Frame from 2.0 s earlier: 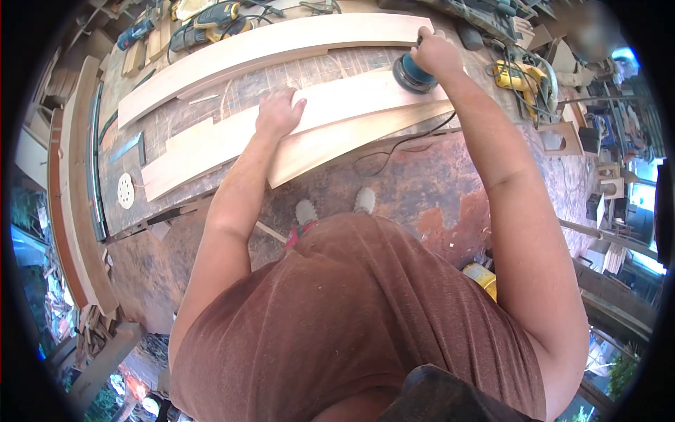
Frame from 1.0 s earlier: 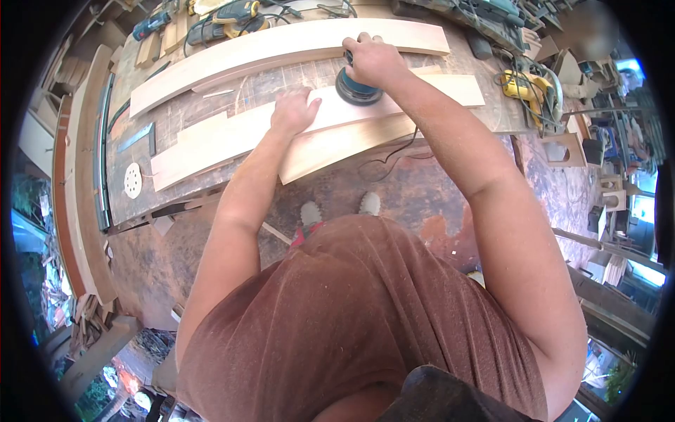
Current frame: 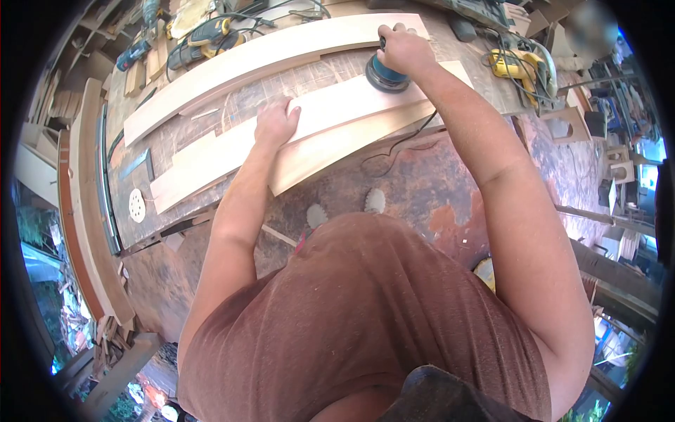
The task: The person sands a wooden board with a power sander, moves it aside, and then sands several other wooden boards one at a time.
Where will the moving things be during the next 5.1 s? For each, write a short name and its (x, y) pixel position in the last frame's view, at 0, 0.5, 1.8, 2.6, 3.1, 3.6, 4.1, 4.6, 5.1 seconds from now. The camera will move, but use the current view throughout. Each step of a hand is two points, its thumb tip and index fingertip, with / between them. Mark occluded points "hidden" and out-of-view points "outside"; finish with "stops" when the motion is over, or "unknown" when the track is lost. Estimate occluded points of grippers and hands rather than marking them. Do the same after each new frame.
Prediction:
teal and black orbital power sander: (388, 71) (438, 67) (368, 95) (364, 101) (427, 82) (469, 80) (462, 64) (400, 74) (285, 106)
left hand: (297, 106)/(290, 98) (297, 106)/(289, 98) (303, 111)/(292, 97) (376, 99)/(367, 82) (438, 92)/(430, 70) (480, 83)/(471, 76) (472, 73)/(455, 57) (416, 80)/(386, 56) (304, 111)/(277, 91)
right hand: (382, 48)/(384, 31) (434, 40)/(442, 27) (361, 74)/(361, 56) (353, 80)/(347, 63) (426, 65)/(421, 48) (466, 60)/(461, 42) (458, 47)/(454, 30) (386, 57)/(380, 40) (264, 98)/(256, 80)

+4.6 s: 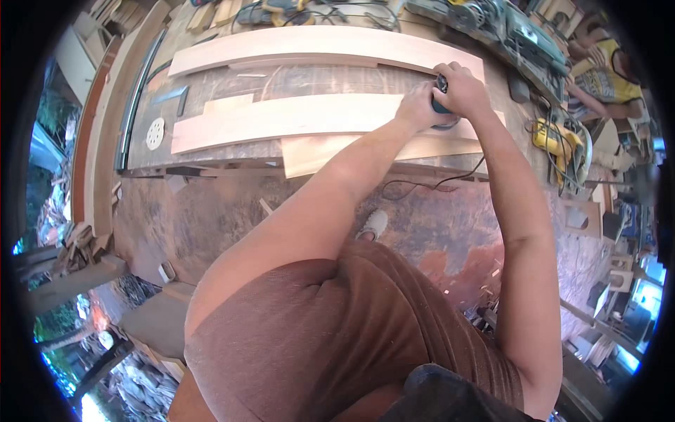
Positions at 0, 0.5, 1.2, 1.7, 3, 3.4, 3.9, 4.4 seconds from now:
teal and black orbital power sander: (444, 108) (328, 96) (229, 112) (238, 109) (399, 101) (290, 102) (220, 115) (235, 107)
left hand: (456, 119)/(438, 87) (343, 107)/(326, 80) (242, 113)/(226, 96) (211, 126)/(199, 111) (193, 114)/(193, 113) stops
right hand: (437, 86)/(437, 69) (312, 81)/(310, 62) (207, 102)/(206, 85) (224, 91)/(225, 74) (402, 75)/(413, 63) (282, 80)/(287, 63) (206, 95)/(204, 79) (225, 85)/(224, 68)

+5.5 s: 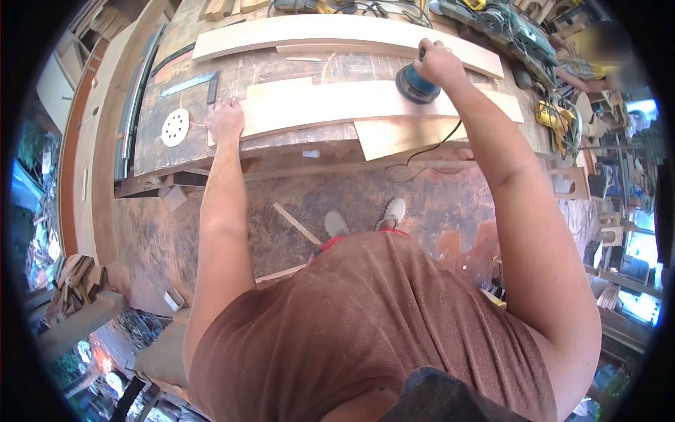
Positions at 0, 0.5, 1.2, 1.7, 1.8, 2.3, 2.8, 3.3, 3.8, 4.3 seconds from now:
teal and black orbital power sander: (419, 82) (462, 91) (356, 91) (294, 97) (290, 96) (288, 94) (346, 85) (413, 86) (471, 95) (465, 104)
left hand: (235, 98)/(230, 97) (235, 97)/(232, 97) (235, 98)/(231, 98) (268, 100)/(255, 87) (286, 103)/(265, 79) (306, 92)/(280, 74) (364, 87)/(330, 67) (426, 90)/(399, 69) (479, 100)/(458, 75) (473, 115)/(454, 87)
right hand: (417, 61)/(424, 47) (465, 69)/(473, 60) (351, 73)/(351, 56) (280, 79)/(275, 62) (273, 78)/(266, 63) (274, 76)/(260, 63) (331, 72)/(321, 56) (405, 68)/(397, 52) (467, 79)/(464, 65) (463, 94)/(459, 77)

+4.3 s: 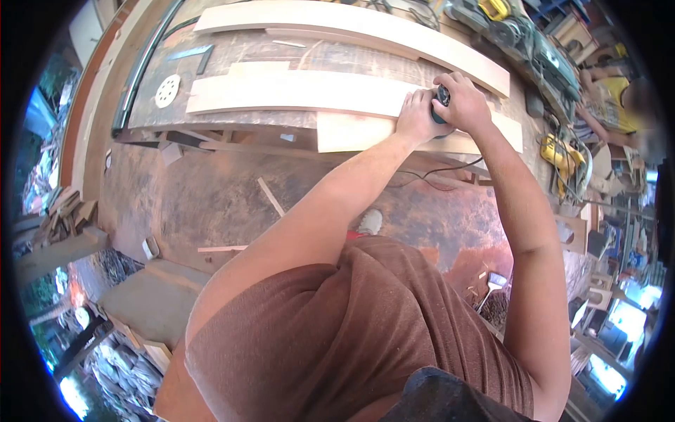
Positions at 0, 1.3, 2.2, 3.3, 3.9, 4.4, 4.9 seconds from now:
teal and black orbital power sander: (442, 112) (229, 87) (367, 88) (525, 134) (455, 100) (267, 73) (185, 75)
left hand: (452, 127)/(435, 92) (248, 86)/(227, 74) (383, 95)/(360, 70) (291, 78)/(272, 64) (307, 90)/(290, 63) (206, 115)/(186, 89) (203, 108)/(192, 88)
right hand: (437, 99)/(437, 79) (205, 79)/(204, 65) (353, 69)/(352, 51) (533, 119)/(539, 107) (459, 84)/(463, 67) (266, 55)/(268, 40) (177, 71)/(182, 60)

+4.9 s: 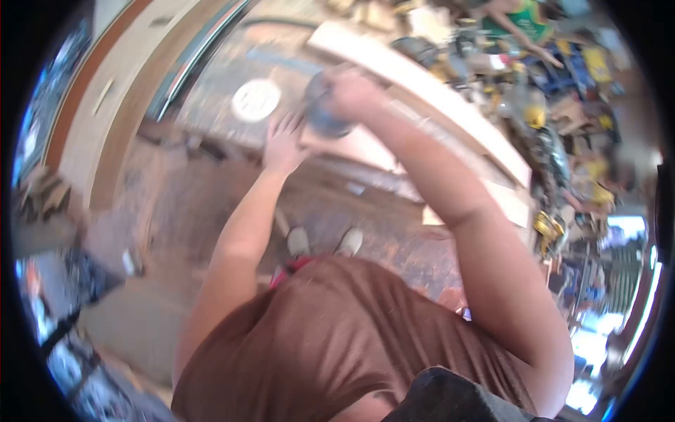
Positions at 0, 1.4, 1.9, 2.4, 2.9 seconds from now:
teal and black orbital power sander: (329, 105) (325, 114) (351, 123) (343, 126) (325, 111)
right hand: (324, 96)/(325, 83) (320, 91)/(325, 71) (348, 102)/(353, 79) (343, 105)/(343, 83) (320, 88)/(323, 67)

